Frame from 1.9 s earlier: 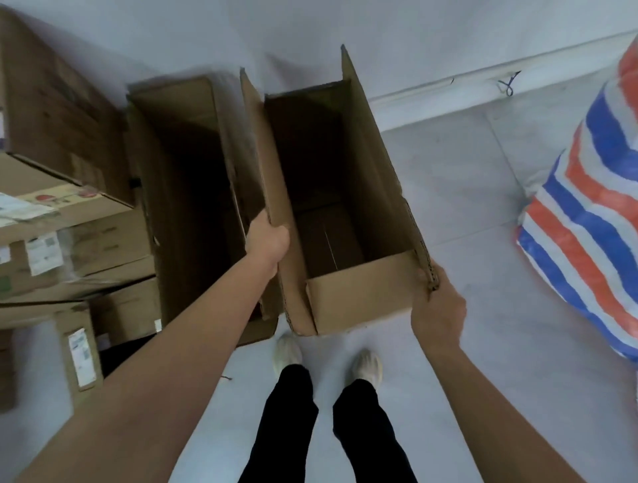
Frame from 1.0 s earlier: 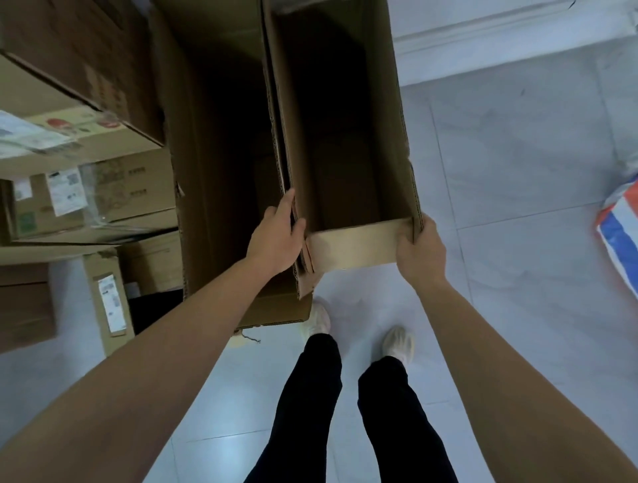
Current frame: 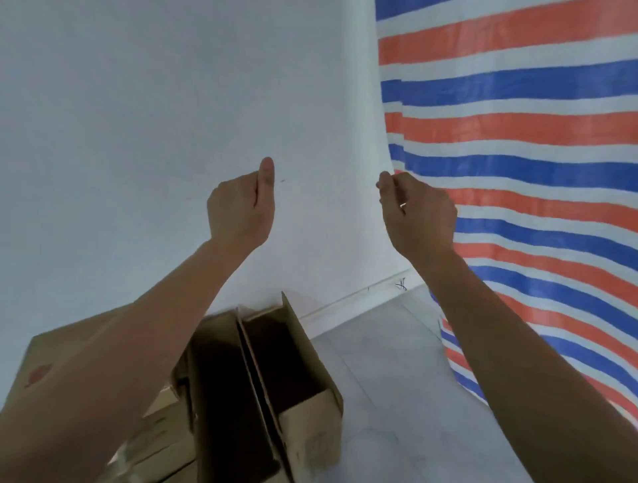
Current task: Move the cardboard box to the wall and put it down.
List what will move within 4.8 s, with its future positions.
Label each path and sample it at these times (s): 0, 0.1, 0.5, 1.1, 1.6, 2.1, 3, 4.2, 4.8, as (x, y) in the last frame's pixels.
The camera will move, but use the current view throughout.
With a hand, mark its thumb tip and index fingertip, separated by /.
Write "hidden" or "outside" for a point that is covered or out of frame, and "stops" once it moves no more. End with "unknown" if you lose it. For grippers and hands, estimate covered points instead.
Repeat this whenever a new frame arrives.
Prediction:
left hand: (264, 161)/(253, 206) (298, 177)/(284, 225) outside unknown
right hand: (388, 175)/(388, 198) (422, 212)/(425, 241) unknown

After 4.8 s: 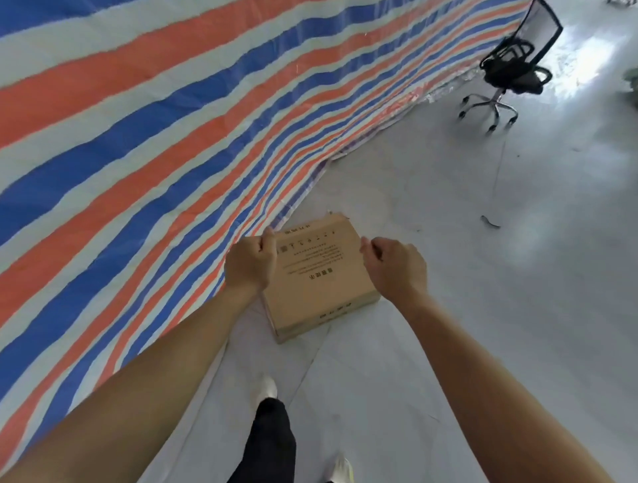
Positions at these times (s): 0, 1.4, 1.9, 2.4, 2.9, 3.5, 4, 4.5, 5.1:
narrow printed cardboard box: (319, 276) (340, 282) (351, 297) (350, 303) (358, 256) (367, 272) (369, 283) (379, 261) (344, 195)
left hand: (271, 226)/(272, 255) (308, 320)/(309, 330) (295, 292)/(284, 303) (280, 313)/(282, 308) (320, 268)/(317, 259) (356, 303)/(351, 298) (334, 283)/(324, 285) (343, 266)/(335, 269) (331, 221)/(314, 228)
right hand: (368, 238)/(376, 268) (332, 318)/(333, 305) (335, 359)/(337, 339) (339, 362)/(341, 335) (353, 285)/(358, 287) (365, 287)/(381, 296) (366, 288)/(396, 292) (402, 291)/(404, 283) (410, 226)/(415, 218)

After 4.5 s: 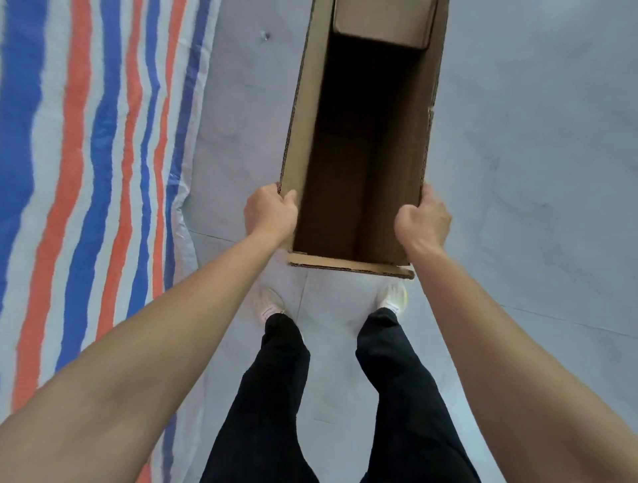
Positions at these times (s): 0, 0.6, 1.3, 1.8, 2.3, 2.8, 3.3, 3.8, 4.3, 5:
narrow printed cardboard box: (364, 134) outside hidden hidden hidden hidden hidden hidden hidden hidden
left hand: (289, 191)/(280, 197) (24, 272)/(8, 300) unknown
right hand: (415, 215)/(418, 189) (454, 141)/(475, 69) unknown

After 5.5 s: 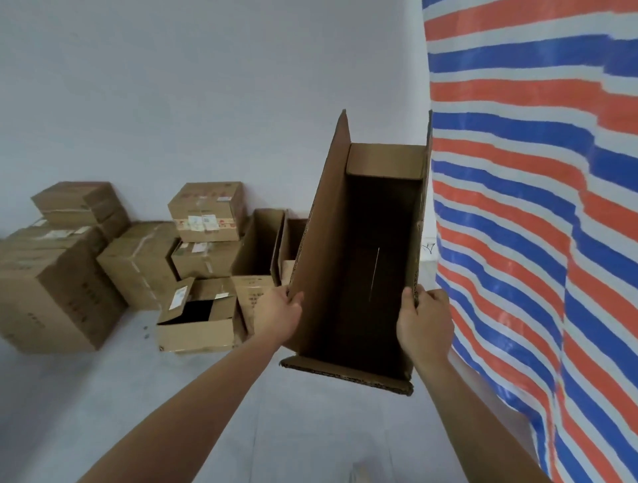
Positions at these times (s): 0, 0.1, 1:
narrow printed cardboard box: (364, 259) (368, 239) (353, 185)
left hand: (301, 291)/(301, 293) (318, 264)/(318, 267) (326, 197)/(328, 201)
right hand: (408, 286)/(417, 283) (406, 255)/(415, 257) (373, 191)/(377, 196)

